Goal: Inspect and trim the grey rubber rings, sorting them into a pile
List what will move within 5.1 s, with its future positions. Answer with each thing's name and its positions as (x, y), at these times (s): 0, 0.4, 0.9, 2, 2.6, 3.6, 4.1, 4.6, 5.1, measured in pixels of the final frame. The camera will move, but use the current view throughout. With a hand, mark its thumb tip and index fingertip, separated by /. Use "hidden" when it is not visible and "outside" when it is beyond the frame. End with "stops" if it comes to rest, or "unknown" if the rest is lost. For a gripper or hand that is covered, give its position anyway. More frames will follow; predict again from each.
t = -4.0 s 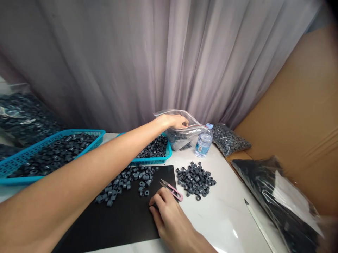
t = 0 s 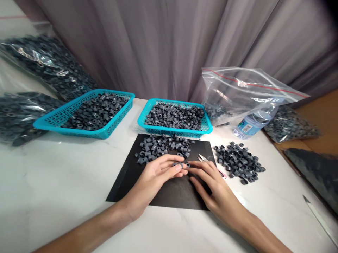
handful of grey rubber rings: (181, 165) (182, 171) (184, 174) (187, 183) (175, 174) (173, 188) (174, 186) (171, 183) (168, 184)
left hand: (183, 163)/(184, 159) (178, 161)/(189, 167) (179, 166)/(188, 170) (186, 173)/(187, 176) (175, 164)/(183, 174) (183, 174)/(190, 190) (183, 175)/(193, 187) (180, 172)/(188, 182) (179, 176)/(191, 182)
right hand: (195, 180)/(185, 171) (199, 180)/(200, 180) (199, 178)/(196, 170) (195, 184)/(191, 177) (193, 185)/(179, 174) (192, 185)/(190, 182) (192, 180)/(183, 177) (194, 183)/(178, 169) (194, 182)/(184, 172)

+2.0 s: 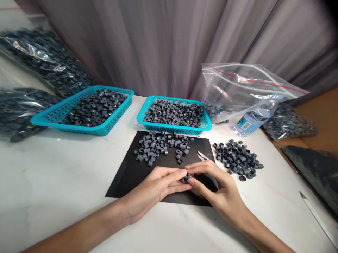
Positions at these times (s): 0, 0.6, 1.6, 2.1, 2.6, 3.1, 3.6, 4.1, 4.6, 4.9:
handful of grey rubber rings: (185, 179) (174, 171) (171, 183) (173, 182) (169, 179) (167, 180) (171, 184) (171, 183) (175, 180) (173, 179)
left hand: (185, 169)/(185, 173) (174, 160)/(182, 170) (182, 170)/(188, 186) (182, 171)/(191, 183) (179, 169)/(187, 178) (177, 172)/(189, 178) (182, 174)/(190, 177) (180, 176)/(188, 177) (177, 171)/(192, 177) (176, 167)/(191, 176)
right hand: (193, 180)/(189, 174) (192, 181)/(177, 170) (191, 181)/(188, 178) (191, 176)/(181, 173) (192, 179)/(177, 165) (192, 178)/(183, 168) (192, 181)/(189, 181) (190, 182)/(181, 182) (194, 173)/(180, 160) (191, 174)/(179, 158)

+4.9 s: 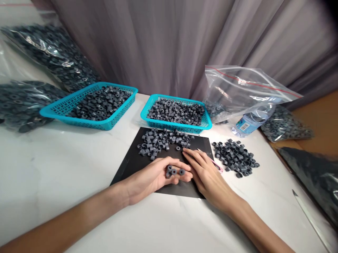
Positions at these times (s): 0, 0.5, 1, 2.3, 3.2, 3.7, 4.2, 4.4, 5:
handful of grey rubber rings: (174, 171) (172, 169) (177, 173) (176, 174) (177, 175) (182, 175) (179, 175) (180, 175) (180, 172)
left hand: (177, 161)/(191, 169) (179, 157)/(188, 165) (185, 164)/(188, 177) (186, 160)/(191, 172) (185, 166)/(192, 172) (189, 168)/(194, 174) (183, 166)/(190, 173) (184, 166)/(188, 172) (181, 163)/(187, 169)
right hand: (191, 168)/(180, 153) (195, 172)/(186, 162) (194, 170)/(187, 167) (197, 167)/(192, 164) (191, 174)/(185, 169) (195, 168)/(188, 165) (192, 171)/(189, 169) (191, 171)/(185, 170) (192, 170)/(183, 166)

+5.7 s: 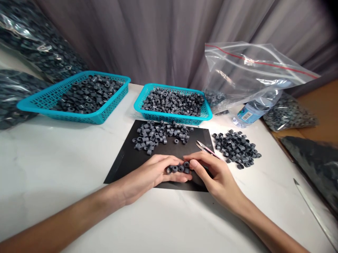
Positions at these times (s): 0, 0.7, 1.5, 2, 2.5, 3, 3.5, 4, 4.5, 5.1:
left hand: (180, 158)/(183, 162) (180, 159)/(183, 163) (180, 158)/(183, 161) (181, 159)/(183, 163) (181, 159)/(182, 162) (194, 180)/(196, 174) (192, 184)/(195, 178) (193, 179)/(194, 178) (177, 149)/(170, 161) (263, 70)/(242, 71)
right hand: (192, 163)/(183, 160) (192, 164)/(184, 161) (190, 170)/(181, 164) (193, 164)/(182, 162) (193, 174)/(183, 165) (193, 171)/(180, 166) (192, 179)/(177, 176) (198, 169)/(186, 165) (196, 154)/(193, 156) (194, 157)/(190, 159)

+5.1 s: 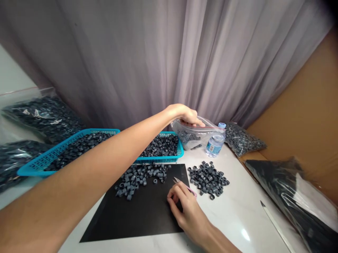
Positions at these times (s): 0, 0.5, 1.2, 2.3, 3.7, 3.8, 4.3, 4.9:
pink thread snips: (186, 187) (186, 187) (186, 187) (187, 189) (170, 197) (170, 197) (169, 197) (173, 192)
grey rubber ring: hidden hidden (167, 201) (164, 198) (162, 195) stops
left hand: (204, 128)/(193, 130) (198, 131)/(197, 127) (164, 209)/(172, 198) (164, 204)/(165, 196) (163, 201)/(164, 193) stops
right hand: (173, 198)/(168, 201) (173, 196)/(170, 194) (171, 201)/(172, 190) (182, 190)/(181, 183) (175, 205)/(169, 189) (176, 205)/(169, 188) (176, 203)/(169, 187) (180, 198)/(171, 185)

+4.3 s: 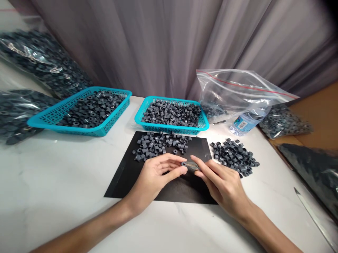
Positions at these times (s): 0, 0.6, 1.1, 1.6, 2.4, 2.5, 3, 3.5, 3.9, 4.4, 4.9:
pink thread snips: (192, 167) (197, 162) (191, 166) (200, 153) (194, 153) (195, 153) (202, 154) stops
grey rubber ring: hidden hidden hidden hidden hidden hidden hidden (176, 150) (176, 152) (188, 167) (188, 168)
left hand: (187, 170)/(187, 163) (187, 170)/(187, 164) (185, 169)/(184, 161) (184, 169)/(184, 166) (229, 77)/(234, 70) (233, 72)/(235, 69) (183, 154)/(187, 141) (180, 152)/(183, 151) (177, 149)/(181, 146) (190, 172)/(192, 168) (190, 171)/(193, 168)
right hand: (199, 173)/(192, 157) (204, 169)/(195, 154) (199, 173)/(191, 158) (205, 161)/(198, 148) (197, 157)/(193, 152) (197, 158)/(193, 153) (202, 156)/(200, 152) (201, 158)/(199, 154) (201, 159)/(199, 154) (203, 159)/(201, 153) (197, 167)/(189, 163)

